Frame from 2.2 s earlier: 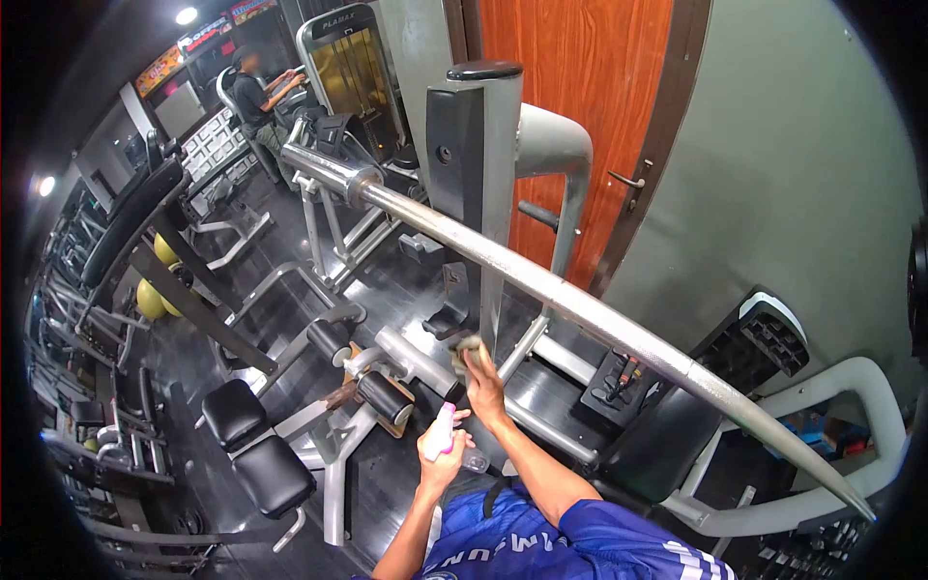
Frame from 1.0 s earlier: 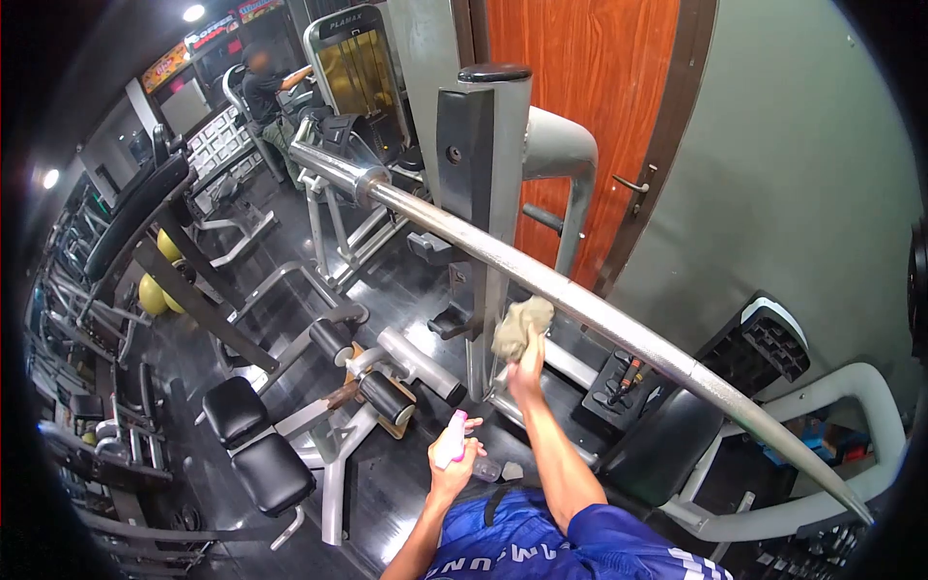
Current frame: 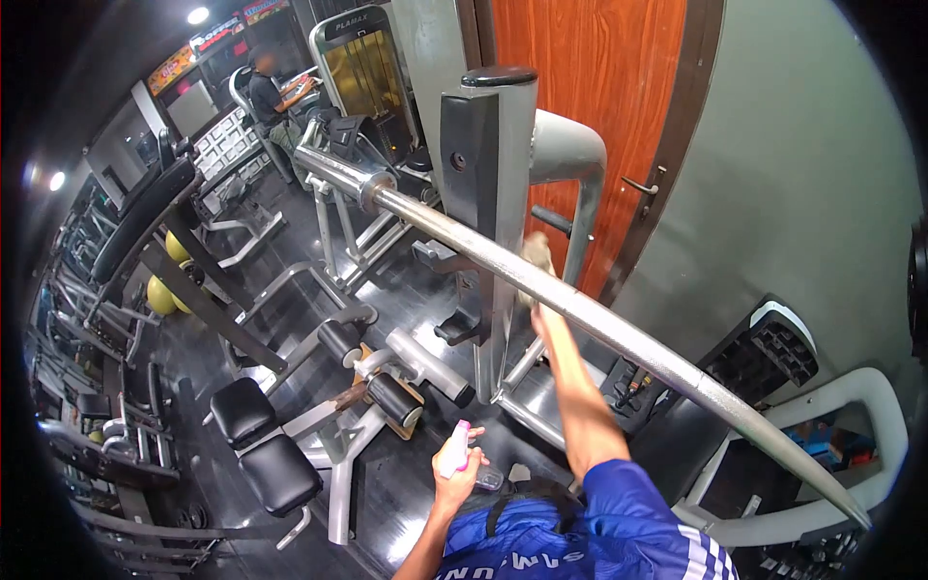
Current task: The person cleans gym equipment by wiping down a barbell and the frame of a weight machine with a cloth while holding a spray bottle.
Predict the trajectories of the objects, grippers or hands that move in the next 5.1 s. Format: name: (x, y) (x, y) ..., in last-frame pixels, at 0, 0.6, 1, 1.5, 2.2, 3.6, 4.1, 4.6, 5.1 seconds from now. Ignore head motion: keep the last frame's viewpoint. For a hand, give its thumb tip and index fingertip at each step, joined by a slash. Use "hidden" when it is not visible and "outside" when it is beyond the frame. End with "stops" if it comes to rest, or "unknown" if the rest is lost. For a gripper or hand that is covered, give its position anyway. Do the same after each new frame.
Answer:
beige cleaning cloth: (536, 261) (518, 317) (493, 365) (457, 378) (509, 371) (443, 320) (437, 320) (431, 316) (474, 337)
spray bottle with pink nozzle: (463, 455) (457, 447) (455, 440) (444, 430) (367, 429) (359, 426) (357, 422) stops
left hand: (476, 449)/(466, 421) (472, 440)/(460, 413) (469, 432)/(455, 405) (458, 428)/(448, 403) (382, 428)/(381, 406) (374, 430)/(378, 401) (371, 427)/(378, 401) (370, 429)/(377, 411) (365, 428)/(372, 403)
right hand: (542, 265)/(536, 252) (518, 312)/(516, 299) (484, 367)/(484, 365) (457, 376)/(457, 370) (511, 376)/(519, 366) (458, 351)/(457, 324) (451, 342)/(451, 319) (454, 332)/(447, 306) (485, 352)/(497, 339)

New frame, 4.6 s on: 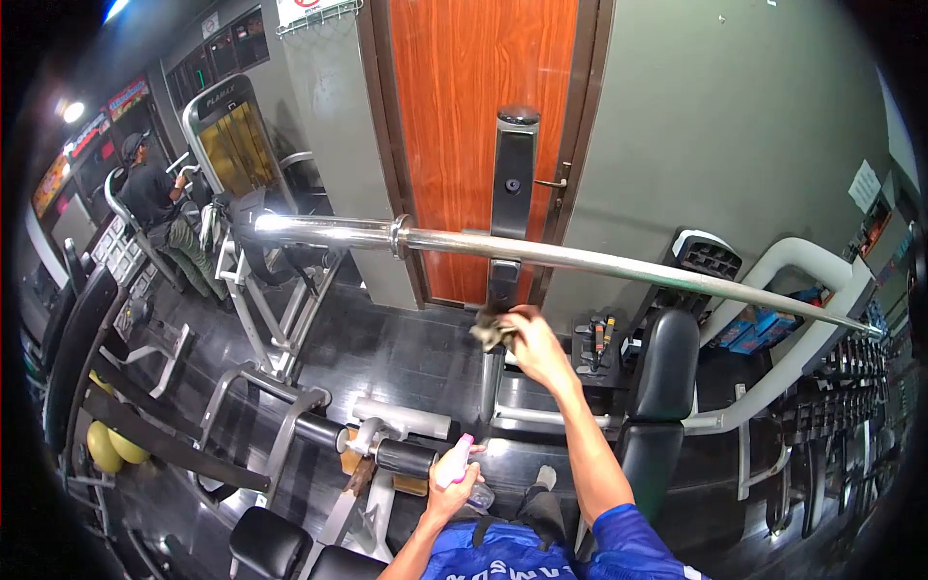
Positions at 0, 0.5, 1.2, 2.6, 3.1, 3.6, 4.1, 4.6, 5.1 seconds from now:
beige cleaning cloth: (492, 332) (530, 334) (534, 322) (481, 341) (471, 339) (549, 302) (520, 331) (520, 303) (532, 253)
spray bottle with pink nozzle: (460, 468) (452, 473) (455, 472) (460, 473) (461, 466) (460, 460) (494, 439) (531, 406) (541, 415)
left hand: (476, 464)/(473, 444) (468, 468)/(461, 442) (471, 468)/(463, 441) (475, 470)/(467, 440) (479, 463)/(472, 435) (477, 455)/(474, 435) (510, 431)/(503, 412) (541, 397)/(533, 381) (554, 405)/(540, 387)
right hand: (518, 335)/(503, 317) (549, 339)/(548, 327) (552, 343)/(544, 315) (508, 345)/(497, 333) (494, 344)/(491, 333) (555, 310)/(545, 305) (528, 354)/(520, 334) (529, 315)/(521, 290) (538, 293)/(535, 276)

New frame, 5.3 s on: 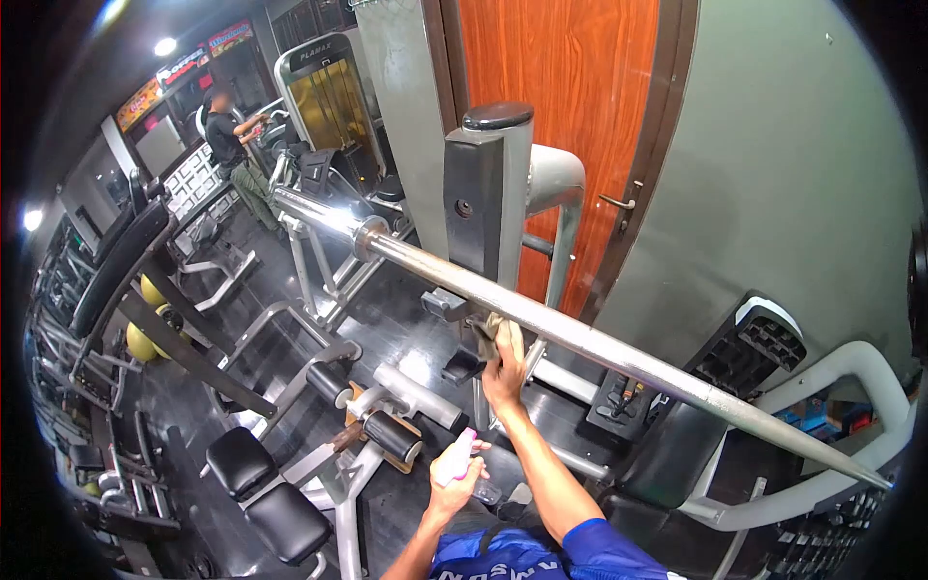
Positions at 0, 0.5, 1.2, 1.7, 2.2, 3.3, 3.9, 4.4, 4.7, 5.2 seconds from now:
beige cleaning cloth: (492, 332) (509, 289) (494, 447) (548, 462) (579, 411) (522, 340) (514, 356) (514, 342) (542, 234) (503, 391)
spray bottle with pink nozzle: (463, 464) (437, 481) (400, 479) (442, 472) (488, 432) (462, 501) (452, 515) (456, 522) (429, 522) (398, 501)
left hand: (480, 460)/(477, 439) (455, 476)/(454, 459) (417, 476)/(417, 472) (459, 466)/(459, 460) (501, 421)/(497, 422) (475, 490)/(474, 488) (466, 503)/(463, 500) (471, 516)/(468, 511) (445, 518)/(442, 514) (414, 501)/(414, 496)
right hand: (499, 355)/(496, 321) (509, 320)/(513, 299) (496, 454)/(498, 443) (552, 470)/(552, 460) (583, 418)/(578, 408) (516, 357)/(517, 344) (511, 365)/(515, 355) (517, 351)/(512, 330) (530, 259)/(523, 258) (502, 396)/(500, 388)

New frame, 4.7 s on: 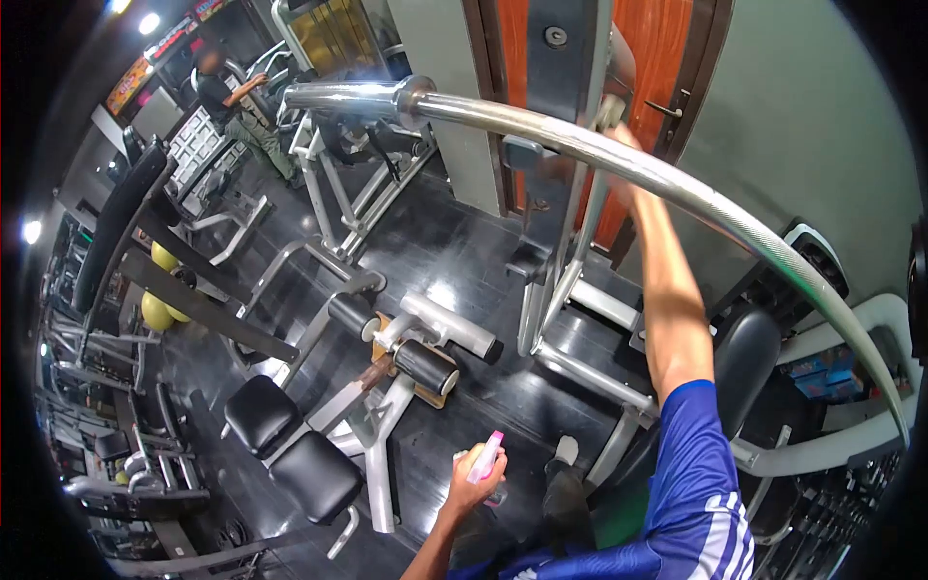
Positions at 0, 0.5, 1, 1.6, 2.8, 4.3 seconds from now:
beige cleaning cloth: (610, 113) (555, 305) (542, 315) (537, 316) (581, 249) (577, 234)
spray bottle with pink nozzle: (486, 464) (446, 441) (443, 426) (473, 441) (487, 445) (480, 448)
left hand: (504, 458)/(501, 453) (467, 439)/(466, 433) (462, 427)/(463, 421) (493, 442)/(495, 432) (508, 440)/(508, 428) (498, 442)/(498, 430)
right hand: (598, 141)/(589, 140) (554, 311)/(551, 302) (538, 333)/(543, 316) (536, 337)/(541, 307) (573, 270)/(594, 236) (587, 228)/(590, 213)

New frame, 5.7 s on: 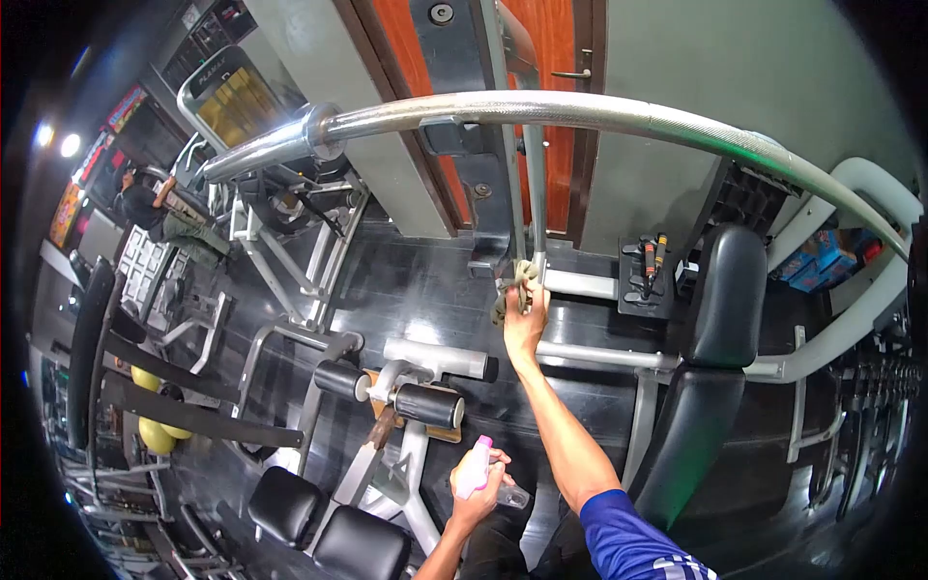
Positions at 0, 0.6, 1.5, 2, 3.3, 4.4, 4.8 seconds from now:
beige cleaning cloth: (518, 286) (524, 227) (559, 310) (531, 285) (519, 291) (532, 282) (533, 322)
spray bottle with pink nozzle: (481, 473) (469, 460) (519, 416) (517, 426) (511, 434) (504, 447) (510, 438)
left hand: (501, 464)/(499, 453) (488, 453)/(487, 441) (531, 405)/(529, 397) (528, 420)/(523, 411) (521, 428)/(518, 419) (515, 441)/(511, 432) (522, 432)/(518, 422)
right hand: (514, 292)/(524, 282) (528, 244)/(530, 227) (573, 300)/(565, 295) (535, 295)/(534, 282) (516, 304)/(520, 290) (536, 296)/(537, 279) (533, 327)/(533, 325)

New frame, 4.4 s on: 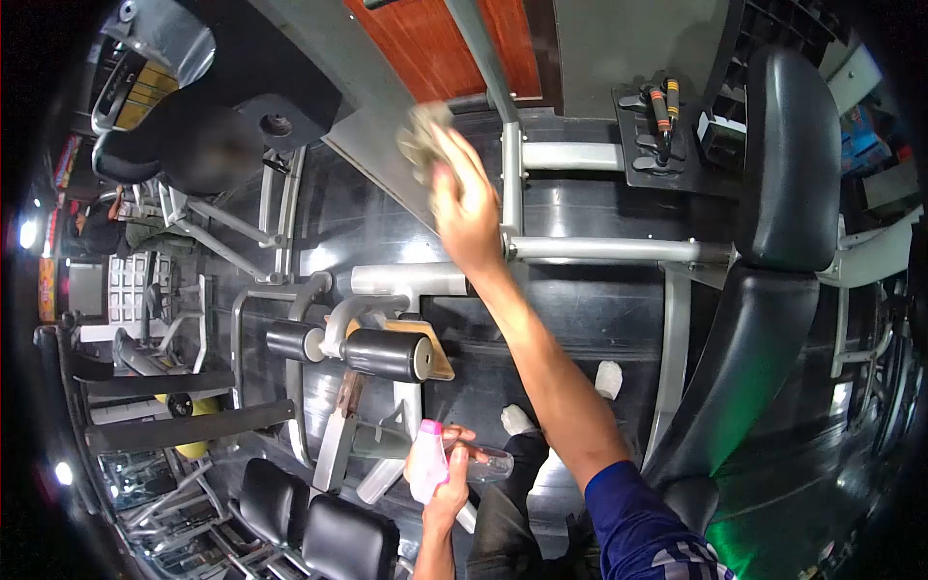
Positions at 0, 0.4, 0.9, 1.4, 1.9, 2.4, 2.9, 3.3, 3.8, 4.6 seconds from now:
beige cleaning cloth: (425, 139) (494, 215) (480, 222) (421, 259) outside outside hidden hidden hidden hidden
spray bottle with pink nozzle: (439, 461) (446, 446) (430, 484) outside outside hidden hidden hidden hidden hidden
left hand: (460, 446)/(451, 430) (469, 431)/(459, 414) (455, 468)/(445, 453) outside/(390, 568) outside unknown
right hand: (441, 165)/(436, 131) (495, 223)/(497, 219) (486, 213)/(487, 194) (462, 224)/(429, 201) outside/(526, 578) unknown

